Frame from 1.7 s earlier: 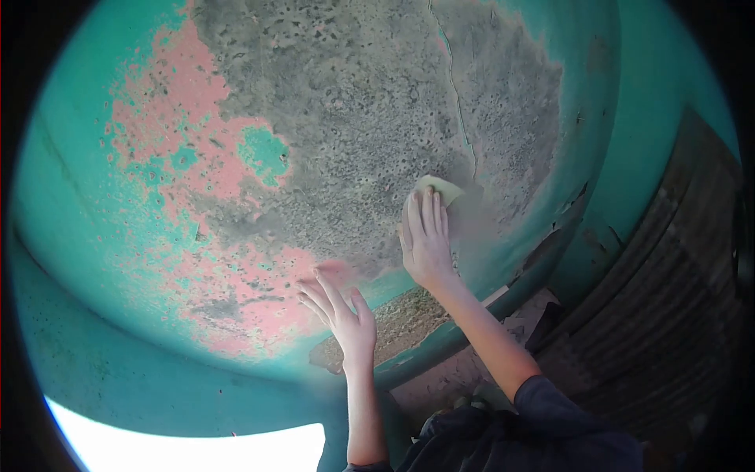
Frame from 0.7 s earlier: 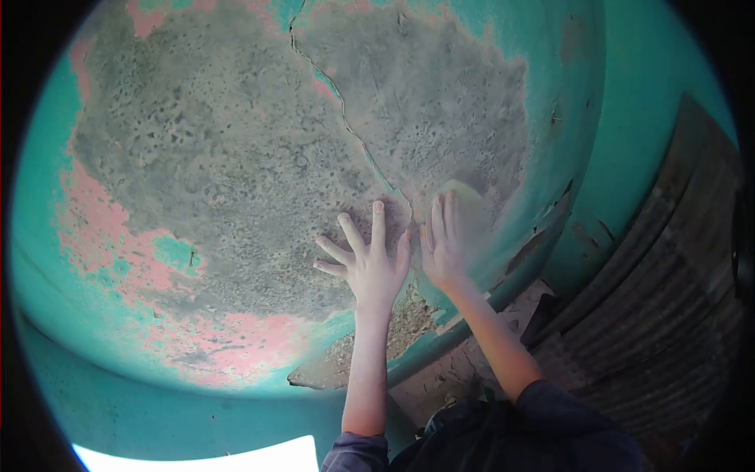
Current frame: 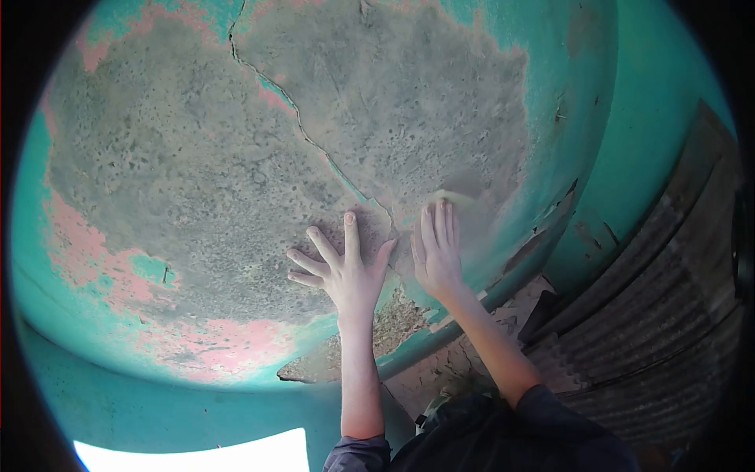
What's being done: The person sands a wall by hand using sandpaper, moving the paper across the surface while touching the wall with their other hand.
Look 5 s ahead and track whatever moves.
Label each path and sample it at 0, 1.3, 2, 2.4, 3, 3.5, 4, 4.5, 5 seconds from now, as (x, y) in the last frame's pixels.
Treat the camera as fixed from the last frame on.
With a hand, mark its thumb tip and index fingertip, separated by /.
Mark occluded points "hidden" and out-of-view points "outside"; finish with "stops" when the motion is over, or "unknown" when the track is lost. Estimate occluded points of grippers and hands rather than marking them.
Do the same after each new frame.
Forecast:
pale sandpaper sheet: (448, 210) (298, 250) (275, 311) (282, 321) (237, 320) (217, 336) (191, 360) (177, 364) (166, 366)
right hand: (418, 246)/(426, 208) (293, 290)/(271, 256) (280, 334)/(255, 311) (280, 348)/(262, 325) (259, 347)/(229, 334) (252, 313)/(225, 311) (255, 320)/(227, 317) (245, 328)/(216, 325) (240, 326)/(212, 322)

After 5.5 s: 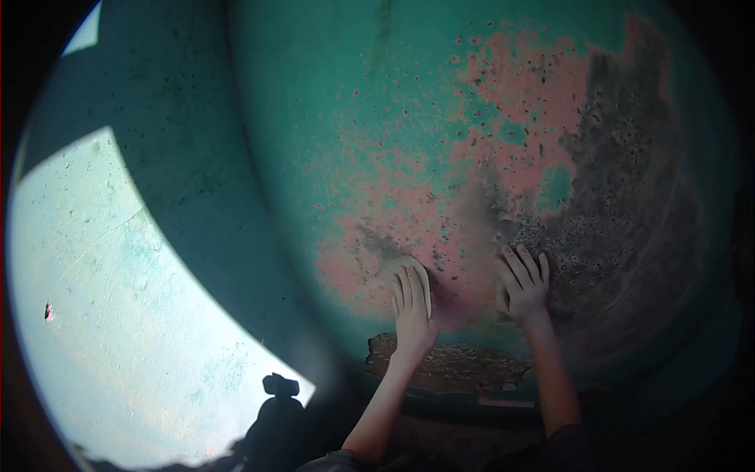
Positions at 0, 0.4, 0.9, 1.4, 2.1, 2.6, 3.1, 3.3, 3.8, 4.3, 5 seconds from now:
pale sandpaper sheet: (405, 276) (396, 276) (439, 295) (466, 298) (441, 299) (460, 322) (420, 319) (353, 303) (359, 303) (391, 308) (484, 331)
left hand: (423, 288)/(400, 261) (430, 291)/(402, 269) (464, 305)/(438, 283) (495, 313)/(470, 290) (473, 304)/(442, 291) (489, 330)/(464, 314) (447, 327)/(423, 313) (377, 300)/(356, 291) (386, 303)/(365, 296) (423, 311)/(398, 302) (510, 334)/(485, 323)
right hand: (506, 279)/(496, 258) (507, 279)/(498, 259) (508, 281)/(500, 259) (535, 287)/(526, 265) (533, 288)/(526, 267) (532, 288)/(524, 267) (491, 281)/(483, 254) (491, 282)/(482, 257) (522, 292)/(510, 273) (531, 292)/(520, 274) (559, 287)/(553, 269)

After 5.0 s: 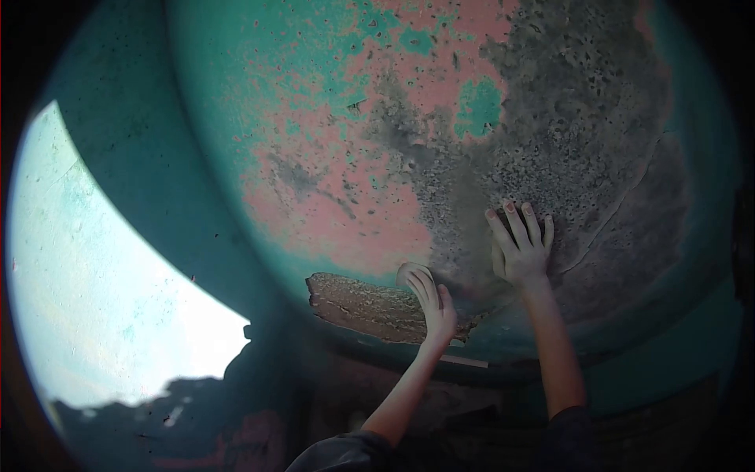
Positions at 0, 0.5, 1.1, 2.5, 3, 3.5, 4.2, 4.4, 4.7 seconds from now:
pale sandpaper sheet: (414, 277) (390, 274) (389, 270) (450, 288) (425, 280) (374, 266) (396, 277) (389, 278) (349, 257)
left hand: (443, 284)/(416, 268) (417, 278)/(389, 268) (414, 268)/(382, 264) (469, 293)/(440, 277) (455, 287)/(423, 274) (414, 265)/(385, 258) (422, 284)/(396, 273) (422, 280)/(395, 271) (387, 254)/(359, 249)
right hand: (498, 237)/(490, 213) (497, 238)/(489, 214) (498, 238)/(490, 215) (529, 249)/(522, 227) stops

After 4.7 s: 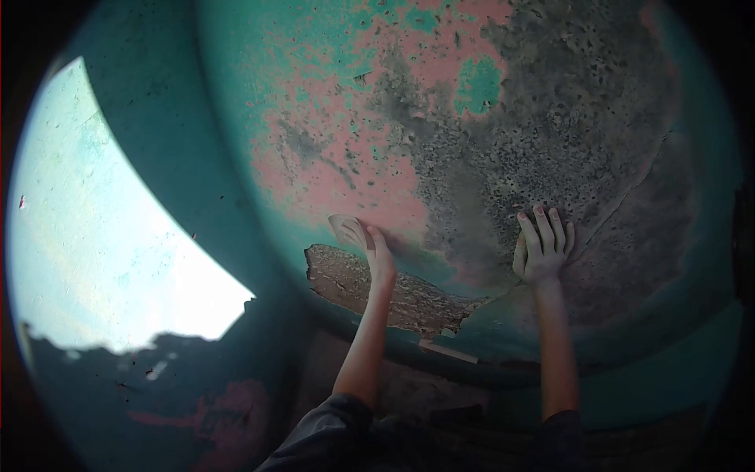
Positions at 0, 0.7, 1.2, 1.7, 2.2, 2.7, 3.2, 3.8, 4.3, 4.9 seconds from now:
pale sandpaper sheet: (347, 228) (376, 220) (393, 236) (397, 243) (361, 210) (390, 243) (445, 274) (375, 247) (404, 257) (399, 245)
left hand: (383, 228)/(357, 222) (411, 231)/(384, 210) (421, 252)/(399, 228) (423, 263)/(410, 235) (399, 225)/(377, 199) (422, 249)/(395, 235) (466, 279)/(439, 264) (414, 250)/(387, 243) (435, 262)/(409, 252) (427, 250)/(400, 237)

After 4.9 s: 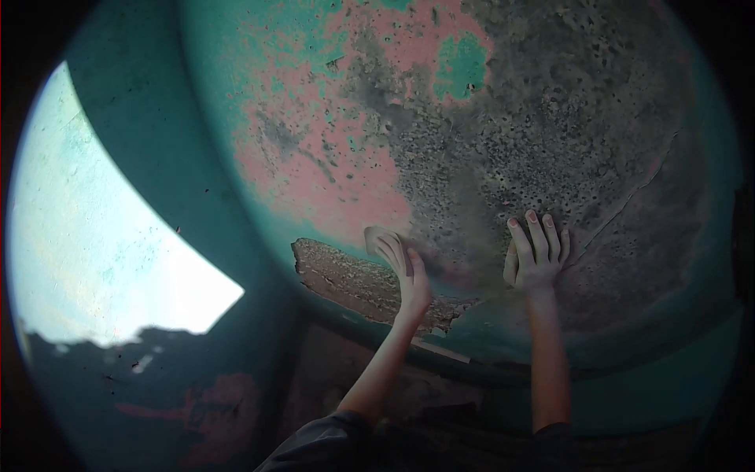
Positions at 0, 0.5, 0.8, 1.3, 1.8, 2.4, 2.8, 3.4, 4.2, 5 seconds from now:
pale sandpaper sheet: (382, 242) (341, 226) (394, 248) (355, 226) (418, 271) (364, 250) (365, 244) (284, 215) (245, 196) (264, 122)
left hand: (411, 249)/(384, 233) (378, 229)/(353, 221) (422, 258)/(394, 240) (388, 231)/(360, 218) (437, 276)/(409, 260) (404, 255)/(378, 245) (383, 250)/(364, 238) (303, 214)/(291, 206) (265, 192)/(258, 190) (302, 147)/(285, 117)
right hand: (516, 243)/(512, 222) (517, 241)/(513, 220) (516, 242)/(512, 222) (516, 242)/(512, 221) (515, 241)/(512, 222) (516, 242)/(514, 221) (517, 244)/(513, 223) (460, 228)/(454, 203) (376, 197)/(375, 169) (372, 217)/(365, 188)

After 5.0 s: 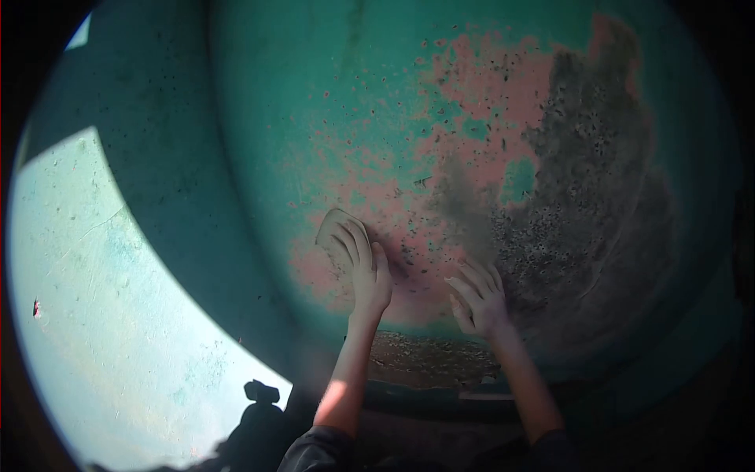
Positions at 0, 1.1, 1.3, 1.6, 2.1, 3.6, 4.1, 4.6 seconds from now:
pale sandpaper sheet: (342, 232) (464, 281) (477, 275) (499, 260) (493, 225) (492, 225) (492, 220) (492, 214)
left hand: (386, 253)/(361, 226) (456, 297)/(438, 262) (462, 281)/(458, 252) (473, 266)/(471, 241) (441, 245)/(428, 211) (438, 253)/(432, 221) stops
right hand: (457, 300)/(451, 279) (472, 311)/(473, 301) (470, 305)/(479, 280) (472, 273)/(491, 240) (462, 243)/(480, 205) (456, 245)/(484, 201) unknown

